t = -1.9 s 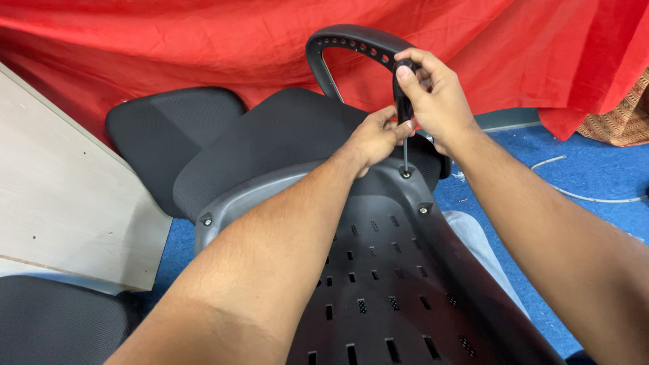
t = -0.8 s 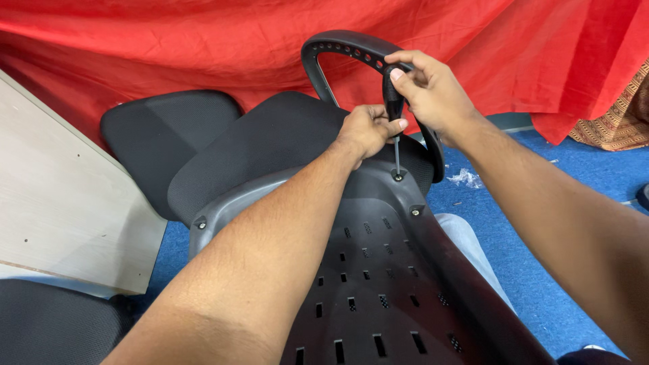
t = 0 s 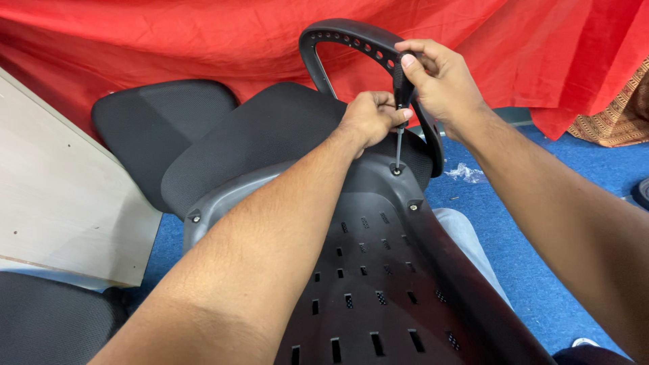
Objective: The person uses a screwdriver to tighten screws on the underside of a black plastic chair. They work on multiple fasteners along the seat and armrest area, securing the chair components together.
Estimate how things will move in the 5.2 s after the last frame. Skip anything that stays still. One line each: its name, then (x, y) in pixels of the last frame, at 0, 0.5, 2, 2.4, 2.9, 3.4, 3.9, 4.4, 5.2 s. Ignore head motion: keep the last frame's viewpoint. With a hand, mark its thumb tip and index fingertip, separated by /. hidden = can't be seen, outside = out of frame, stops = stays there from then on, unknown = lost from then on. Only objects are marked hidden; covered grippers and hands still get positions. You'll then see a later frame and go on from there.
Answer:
left hand: (412, 113)/(408, 112) (417, 116)/(401, 115) (419, 113)/(402, 115) (414, 114)/(409, 113) (417, 115)/(397, 114) (415, 110)/(409, 112) (418, 114)/(397, 116) (414, 108)/(407, 109) (411, 114)/(391, 114)
right hand: (403, 61)/(395, 50) (398, 63)/(398, 52) (399, 61)/(394, 53) (401, 57)/(393, 50) (405, 56)/(397, 49) (409, 47)/(398, 44) (400, 52)/(394, 48) (405, 50)/(398, 42) (389, 58)/(387, 53)

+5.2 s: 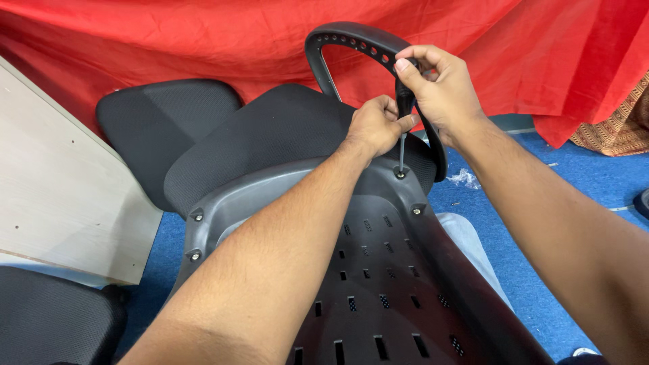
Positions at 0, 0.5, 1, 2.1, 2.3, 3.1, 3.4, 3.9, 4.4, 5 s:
left hand: (417, 122)/(398, 121) (417, 121)/(399, 125) (421, 121)/(417, 118) (422, 121)/(417, 116) (421, 123)/(416, 120) (423, 124)/(410, 123) (425, 124)/(405, 124) (424, 124)/(400, 126) (424, 121)/(412, 116) (421, 121)/(412, 120)
right hand: (399, 66)/(396, 61) (400, 68)/(394, 59) (419, 62)/(405, 59) (412, 62)/(405, 61) (414, 62)/(404, 61) (417, 58)/(407, 58) (413, 57)/(408, 60) (411, 60)/(403, 55) (409, 59)/(409, 60) (416, 57)/(407, 59)

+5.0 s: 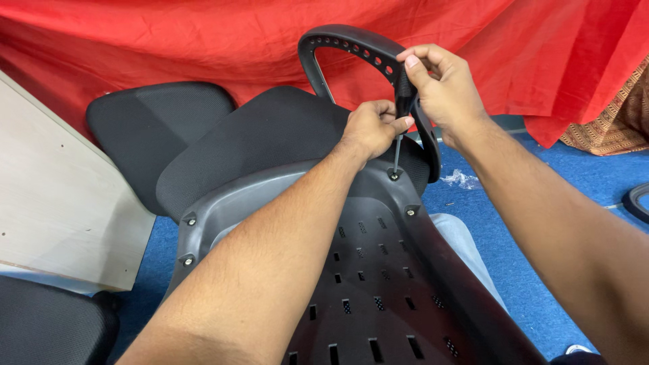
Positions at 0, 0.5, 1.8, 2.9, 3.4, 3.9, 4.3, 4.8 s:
right hand: (407, 59)/(397, 61) (402, 63)/(396, 62) (393, 69)/(394, 60) (392, 67)/(390, 69) (398, 67)/(390, 55) stops

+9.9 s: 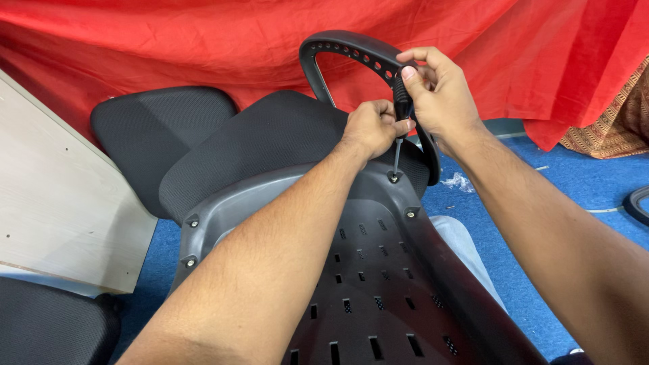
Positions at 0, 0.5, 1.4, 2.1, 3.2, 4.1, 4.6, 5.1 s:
right hand: (404, 72)/(397, 61) (399, 69)/(400, 62) (406, 68)/(397, 72) (400, 76)/(404, 66) (399, 69)/(395, 71) (407, 71)/(404, 71) stops

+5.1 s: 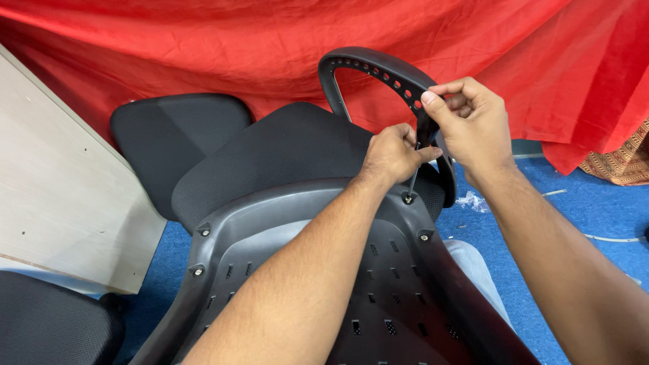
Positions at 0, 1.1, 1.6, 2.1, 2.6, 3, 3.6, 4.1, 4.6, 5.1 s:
left hand: (439, 156)/(412, 152) (439, 148)/(418, 150) (436, 147)/(416, 152) (438, 147)/(417, 147) (437, 144)/(415, 143) (438, 144)/(420, 138) (436, 144)/(413, 143) (433, 144)/(418, 136) (431, 144)/(422, 127) (436, 146)/(420, 137)
right hand: (427, 99)/(429, 96) (431, 88)/(426, 86) (430, 88)/(423, 86) (429, 88)/(430, 85) (435, 85)/(423, 84) (424, 87)/(419, 86) (427, 89)/(422, 84) (428, 83)/(423, 80) (438, 84)/(428, 81) (433, 86)/(428, 83)

